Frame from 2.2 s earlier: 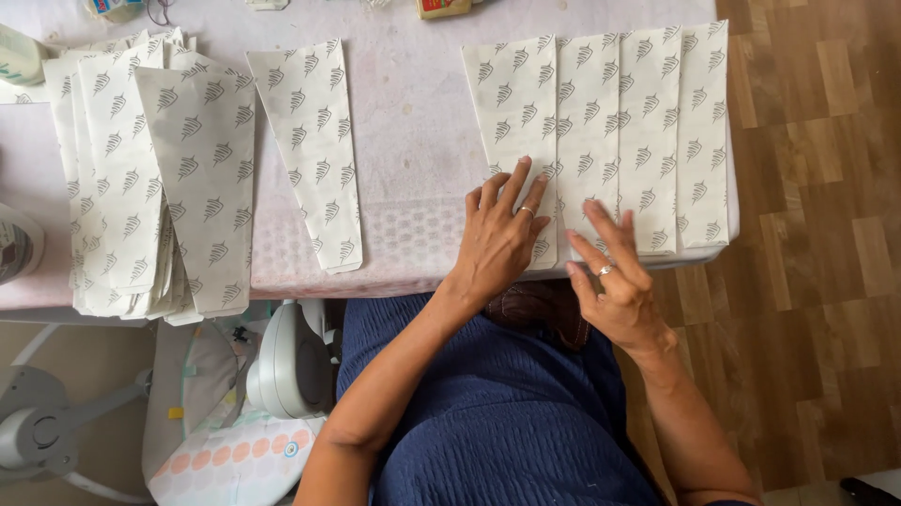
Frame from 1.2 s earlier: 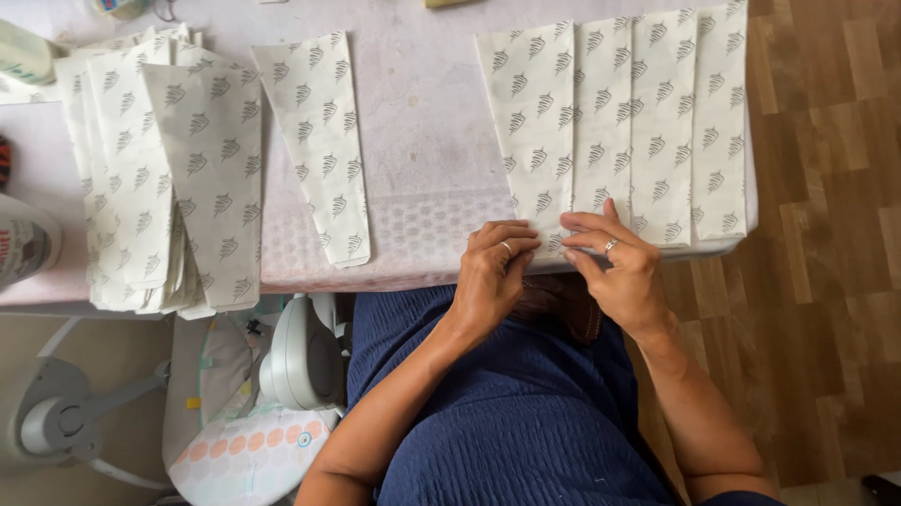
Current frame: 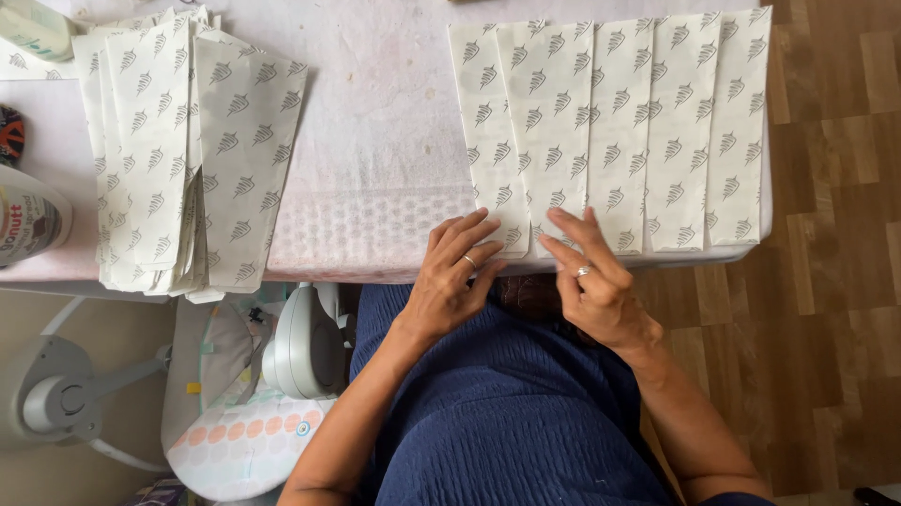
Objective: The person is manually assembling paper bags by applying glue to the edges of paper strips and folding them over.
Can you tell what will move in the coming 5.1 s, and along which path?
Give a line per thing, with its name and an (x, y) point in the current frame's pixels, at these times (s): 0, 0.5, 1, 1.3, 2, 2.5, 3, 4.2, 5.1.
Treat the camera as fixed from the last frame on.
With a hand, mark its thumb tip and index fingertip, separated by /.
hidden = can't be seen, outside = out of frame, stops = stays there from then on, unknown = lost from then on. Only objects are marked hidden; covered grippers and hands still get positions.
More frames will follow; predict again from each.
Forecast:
leaf-print paper bag: (246, 159) (246, 159) (246, 159) (245, 154) (421, 145) (419, 150) (421, 148) (432, 158) (432, 158)
leaf-print paper bag: (152, 141) (152, 141) (152, 141) (152, 141) (152, 141) (152, 141) (152, 141) (382, 107) (377, 147)
left hand: (508, 258)/(504, 243) (504, 259)/(501, 256) (436, 234)/(445, 232) (266, 248)/(266, 204) (457, 206)/(454, 176) (443, 269)/(437, 259) (437, 252)/(436, 249) (397, 234)/(374, 202) (383, 267)/(382, 257)
right hand: (556, 254)/(539, 238) (512, 256)/(516, 252) (519, 251)/(515, 246) (519, 255)/(507, 246) (517, 252)/(502, 242) (456, 270)/(458, 256) (456, 252)/(463, 251) (461, 256)/(444, 239) (400, 269)/(400, 258)

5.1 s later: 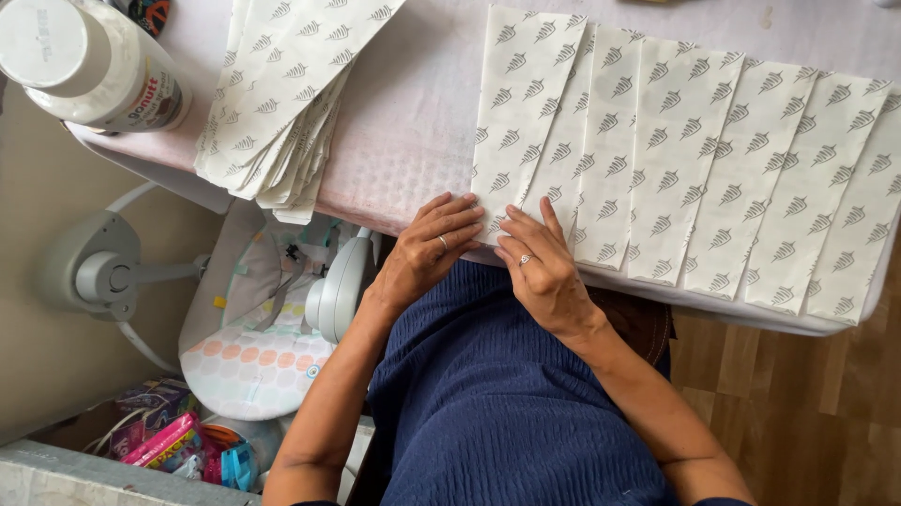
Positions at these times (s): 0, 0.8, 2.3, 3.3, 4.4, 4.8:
leaf-print paper bag: (289, 77) (289, 77) (453, 110) (447, 106) (458, 111) (458, 111)
leaf-print paper bag: hidden hidden hidden hidden (355, 35) (432, 99)
left hand: (481, 238)/(483, 228) (455, 214)/(466, 205) (445, 197)/(451, 184) (431, 212)/(428, 211) (318, 138)/(322, 132) (413, 194)/(418, 164)
right hand: (494, 245)/(499, 234) (500, 235)/(506, 233) (502, 231)/(490, 217) (445, 221)/(453, 216) (447, 226)/(451, 218) (446, 223)/(441, 206)

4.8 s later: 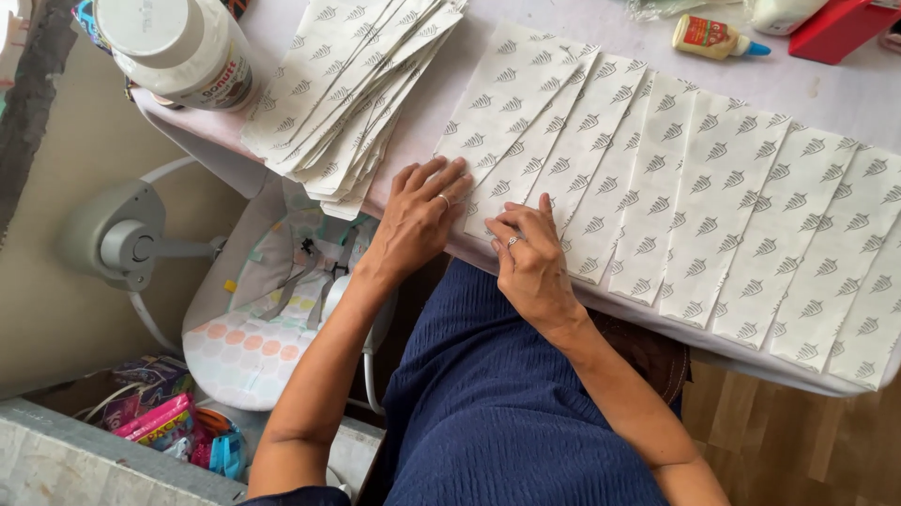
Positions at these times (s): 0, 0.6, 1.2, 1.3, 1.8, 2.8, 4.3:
stack of leaf-print paper bags: (341, 96) (341, 96) (341, 96) (341, 96) (341, 96) (337, 43) (333, 74)
left hand: (462, 206)/(471, 179) (437, 221)/(436, 209) (435, 207)/(433, 204) (432, 204)/(433, 203) (417, 196)/(429, 195) (368, 101)/(325, 60) (422, 159)/(434, 133)
right hand: (491, 238)/(489, 221) (463, 231)/(465, 216) (445, 222)/(455, 222) (447, 222)/(456, 220) (448, 223)/(454, 218) (452, 224)/(452, 219) (450, 223)/(448, 210)

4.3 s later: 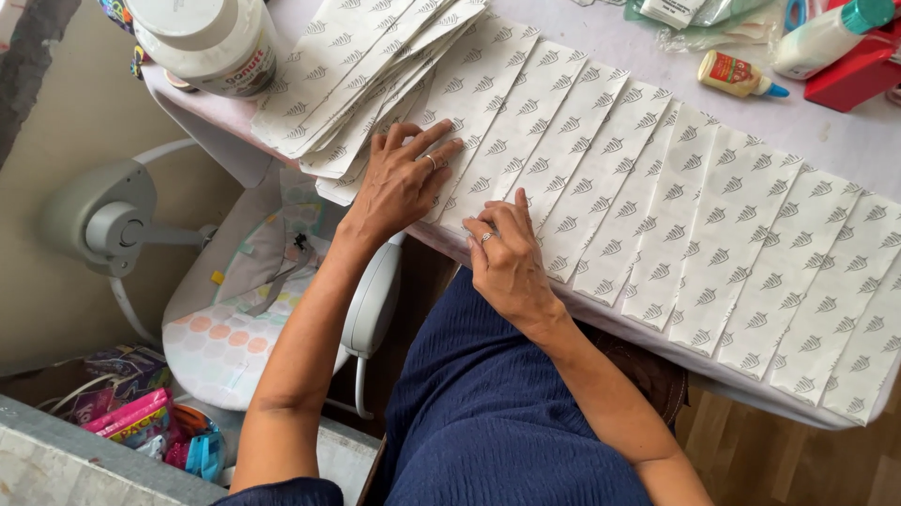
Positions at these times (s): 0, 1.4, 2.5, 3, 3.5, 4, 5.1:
glue bottle with blue tip: (736, 76) (736, 76) (736, 76) (736, 76) (739, 77) (833, 95) outside
left hand: (447, 169)/(461, 144) (422, 203)/(417, 192) (455, 216)/(466, 197) (481, 229)/(485, 200) (498, 223)/(513, 214) (706, 281)/(731, 277) (829, 414)/(850, 392)
right hand: (469, 235)/(469, 223) (429, 212)/(439, 215) (527, 232)/(529, 218) (502, 249)/(509, 225) (727, 117)/(740, 89) (836, 115)/(855, 92) outside

